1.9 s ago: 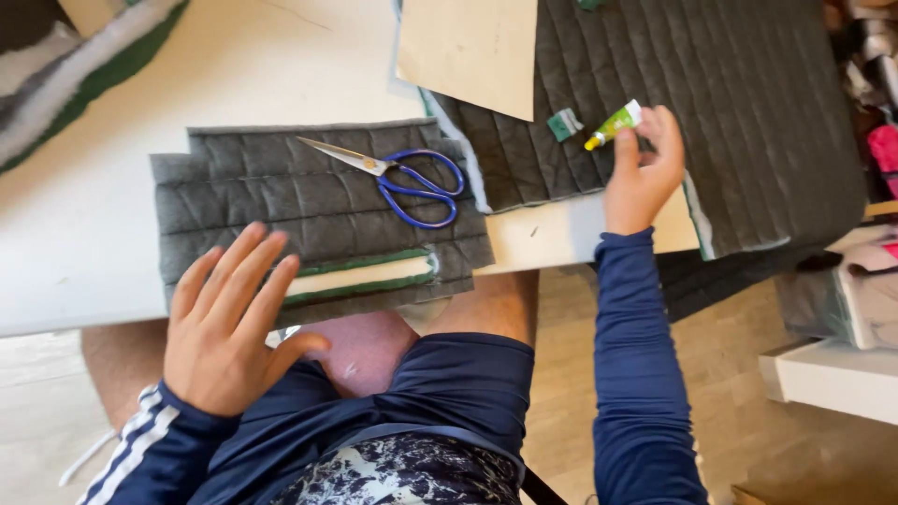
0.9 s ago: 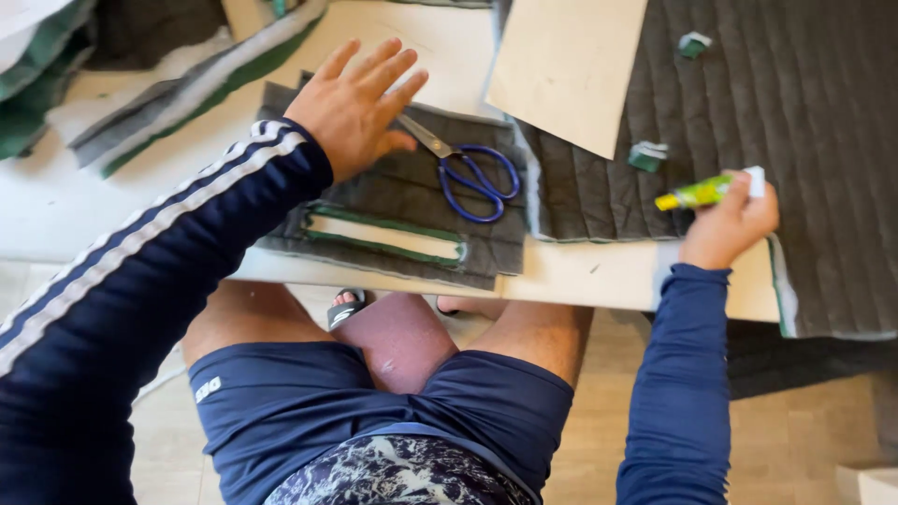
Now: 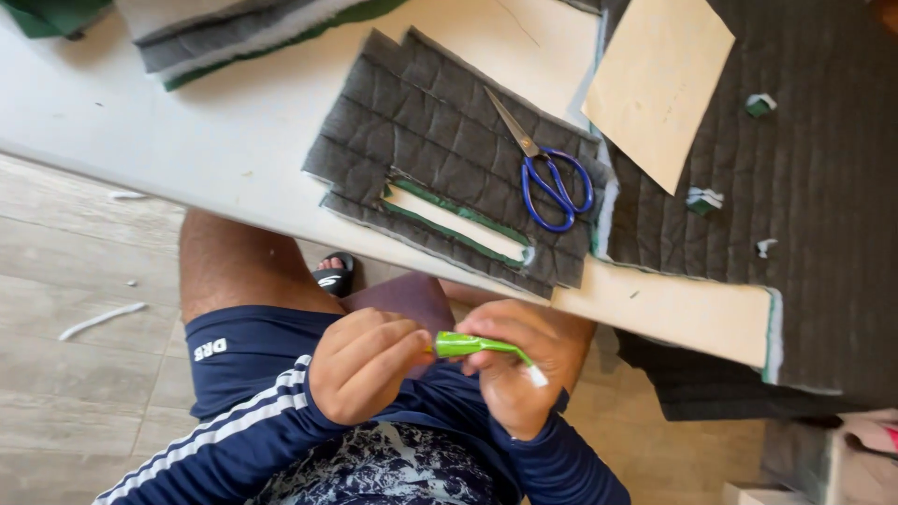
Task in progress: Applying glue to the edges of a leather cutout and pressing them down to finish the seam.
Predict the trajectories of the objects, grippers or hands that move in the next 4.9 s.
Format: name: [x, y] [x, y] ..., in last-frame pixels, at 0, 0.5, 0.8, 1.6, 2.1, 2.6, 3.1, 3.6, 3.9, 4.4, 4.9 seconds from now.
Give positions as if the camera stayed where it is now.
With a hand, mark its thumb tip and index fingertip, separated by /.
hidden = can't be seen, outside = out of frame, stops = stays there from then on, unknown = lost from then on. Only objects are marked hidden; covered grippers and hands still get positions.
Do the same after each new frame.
green glue tube: [484, 345] [460, 369] [470, 370] [407, 176] [395, 163] [389, 170] [402, 160] [403, 165] [396, 168] [593, 143] [625, 257]
small yellow cap: [428, 346] [399, 344] [387, 326] hidden hidden hidden hidden hidden hidden hidden hidden
left hand: [434, 355]/[426, 335] [395, 359]/[406, 345] [375, 308]/[379, 355] [392, 221]/[393, 163] [390, 223]/[387, 173] [390, 223]/[383, 175] [388, 224]/[382, 172] [386, 225]/[382, 171] [385, 222]/[382, 169] [384, 227]/[386, 159] [481, 284]/[499, 274]
right hand: [469, 347]/[469, 326] [435, 380]/[439, 341] [452, 380]/[448, 344] [386, 183]/[386, 177] [377, 166]/[379, 168] [368, 176]/[372, 175] [384, 162]/[386, 164] [384, 167]/[388, 170] [378, 172]/[382, 170] [575, 144]/[576, 137] [613, 253]/[604, 249]

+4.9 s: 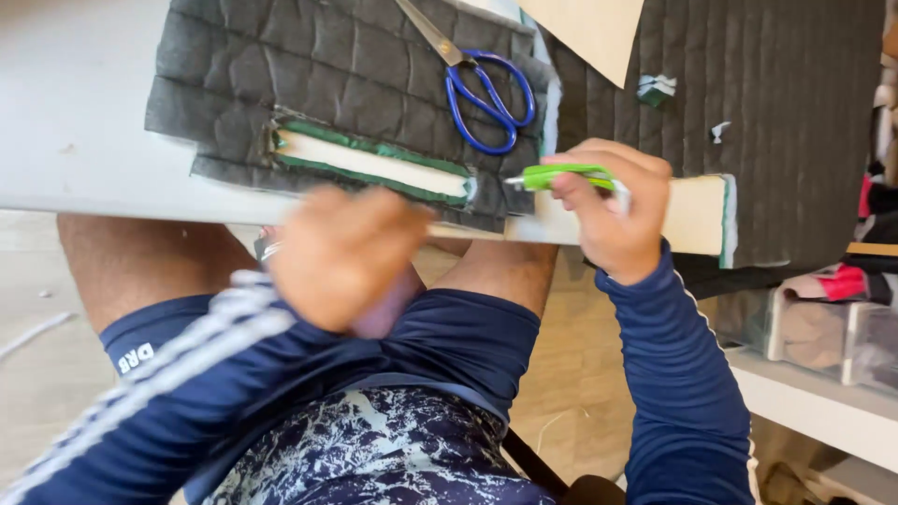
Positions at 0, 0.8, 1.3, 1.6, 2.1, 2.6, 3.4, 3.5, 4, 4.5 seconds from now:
green glue tube: [567, 173] [515, 177] [505, 174] [504, 172] [549, 160] [533, 214] [504, 316] [515, 297] [513, 280] [523, 315]
small yellow cap: hidden hidden hidden hidden hidden [322, 305] [410, 301] [416, 298] [442, 285] [443, 299]
left hand: [407, 234]/[426, 219] [455, 253]/[484, 222] [454, 253]/[484, 220] [456, 254]/[484, 222] [455, 258]/[494, 226] [329, 315]/[364, 281] [434, 329]/[425, 265] [447, 314]/[460, 283] [460, 287]/[456, 264] [455, 310]/[450, 313]
right hand: [553, 170]/[543, 166] [488, 182]/[487, 175] [485, 174]/[483, 167] [486, 169]/[484, 164] [526, 163]/[521, 149] [818, 249]/[821, 240] [482, 319]/[458, 288] [488, 302]/[457, 277] [502, 285]/[462, 261] [482, 301]/[485, 289]

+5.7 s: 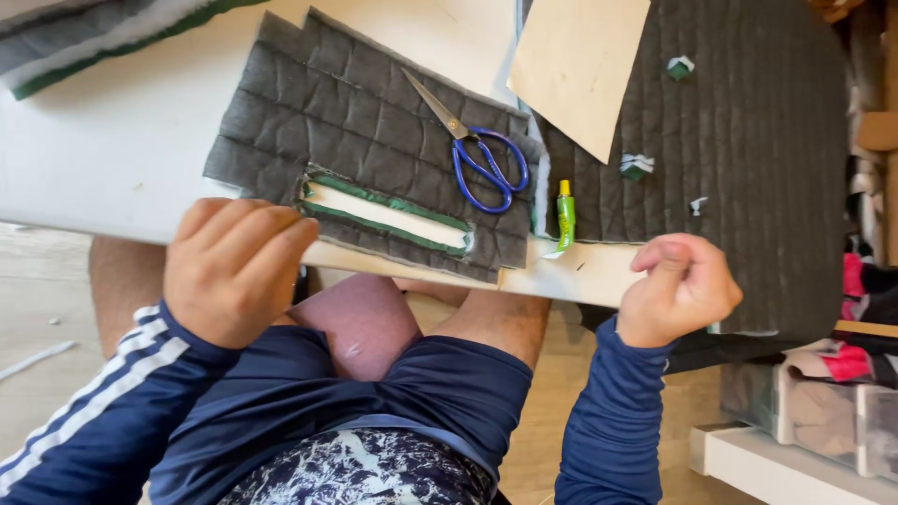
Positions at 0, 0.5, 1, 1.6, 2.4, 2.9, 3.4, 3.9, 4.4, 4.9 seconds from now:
left hand: [294, 236]/[314, 229] [377, 271]/[395, 254] [437, 233]/[444, 195] [424, 228]/[436, 186] [424, 230]/[436, 184] [420, 234]/[435, 184] [425, 233]/[436, 185] [424, 233]/[433, 184] [421, 234]/[432, 183] [424, 235]/[444, 208]
right hand: [688, 239]/[657, 246] [659, 241]/[645, 249] [496, 225]/[485, 219] [454, 221]/[453, 233] [477, 224]/[463, 233] [477, 232]/[459, 233] [465, 237]/[444, 232] [475, 233]/[467, 229] [492, 244]/[475, 243] [542, 256]/[550, 255]

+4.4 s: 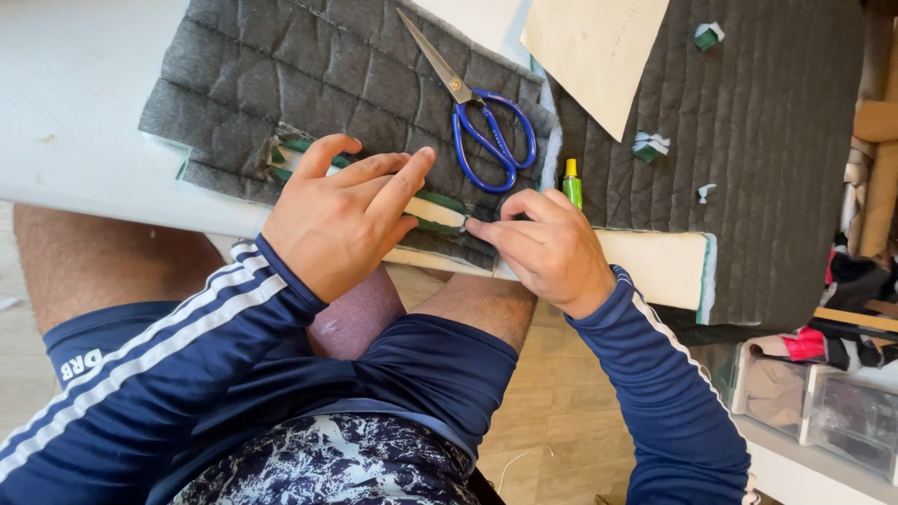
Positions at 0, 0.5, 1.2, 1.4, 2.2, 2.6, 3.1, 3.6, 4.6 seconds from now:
left hand: [409, 211]/[426, 152] [414, 217]/[439, 186] [246, 161]/[213, 42] [250, 160]/[211, 39] [260, 160]/[185, 5] [260, 192]/[153, 2] [129, 126]/[105, 140] [356, 419]/[383, 239] outside/[375, 360]
right hand: [490, 227]/[470, 224] [549, 248]/[558, 247] [284, 146]/[296, 159] [267, 150]/[273, 155] [242, 122]/[247, 127] [492, 84]/[495, 89] [588, 264]/[566, 262] [325, 409]/[313, 388] [336, 387]/[315, 314]

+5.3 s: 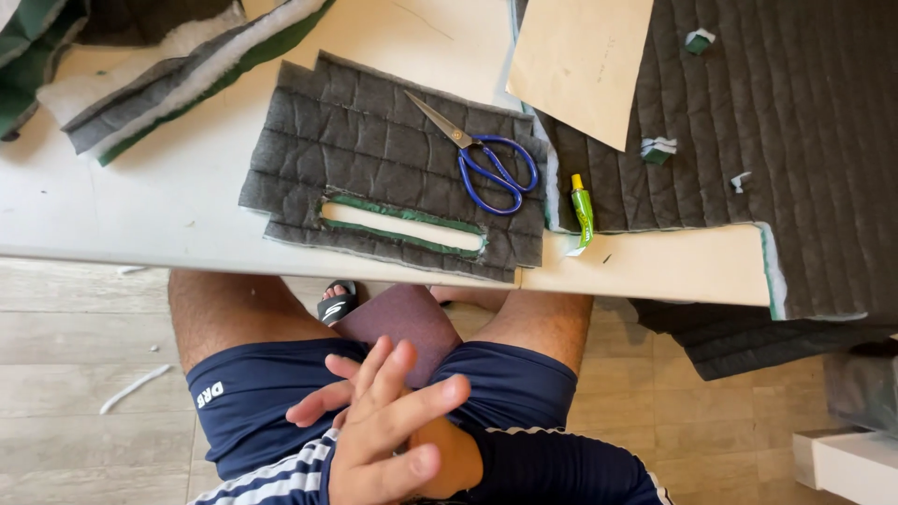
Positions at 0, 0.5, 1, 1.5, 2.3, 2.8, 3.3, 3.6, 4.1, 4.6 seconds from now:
left hand: outside/[415, 482] [391, 325]/[388, 199] [298, 299]/[278, 185] [392, 305]/[382, 193] [398, 324]/[389, 215] [293, 309]/[246, 197] [330, 464]/[345, 261] [348, 495]/[315, 278] [372, 499]/[340, 299] [301, 460]/[362, 254]
right hand: [392, 382]/[397, 342] [421, 309]/[451, 235] [457, 323]/[491, 255] [422, 304]/[441, 241] [422, 329]/[449, 255] [472, 346]/[513, 273] outside/[356, 341] outside/[349, 320] [428, 448]/[382, 275] [473, 380]/[422, 229]

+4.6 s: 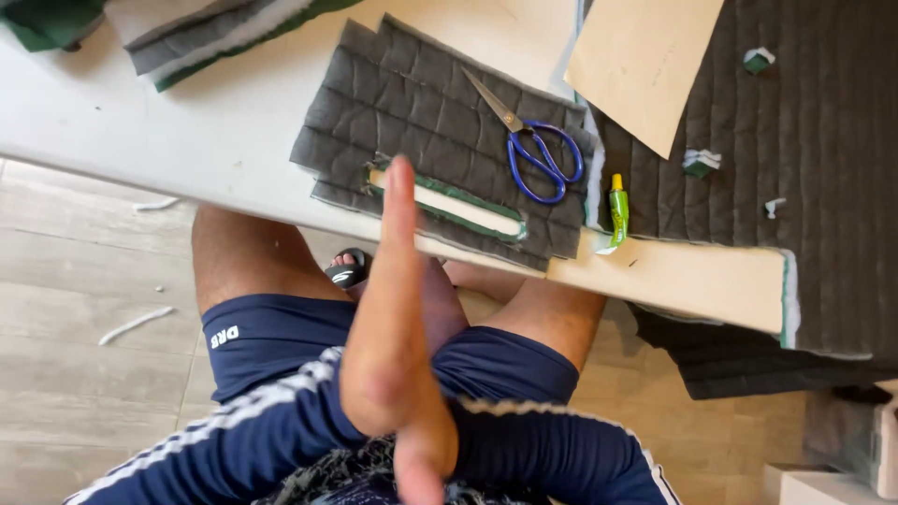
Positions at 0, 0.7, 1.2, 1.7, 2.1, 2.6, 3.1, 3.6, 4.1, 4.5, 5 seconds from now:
green glue tube: [620, 216] [620, 216] [620, 216] [620, 216] [620, 216] [677, 190] [741, 213] hidden hidden hidden hidden
small yellow cap: [617, 182] [617, 182] [617, 182] [617, 182] [617, 182] [670, 152] [746, 178] hidden hidden hidden hidden
blue-handled scissors: [516, 126] [516, 126] [516, 126] [597, 112] [756, 159] [834, 211] stops
gray and green quilted panel with slot: [445, 144] [445, 144] [445, 144] [445, 144] [436, 173] [433, 180] [466, 162] [488, 195] [487, 187] [481, 174] [467, 51]
left hand: [369, 406]/[427, 217] [418, 288]/[415, 168] [388, 256]/[368, 185] [356, 249]/[340, 166] [297, 220]/[322, 199] [279, 185]/[311, 176] [319, 80]/outside [293, 58]/outside [377, 174]/[400, 64] [384, 142]/[374, 68] outside
right hand: [517, 355]/[472, 203] [443, 302]/[486, 208] [553, 208]/[564, 179] [602, 163]/[612, 117] [720, 190]/[746, 177] [664, 190]/[684, 163] [616, 233]/[617, 218] [764, 200]/[773, 176] [710, 182]/[742, 137] [668, 172]/[722, 126] [682, 97]/[695, 69]

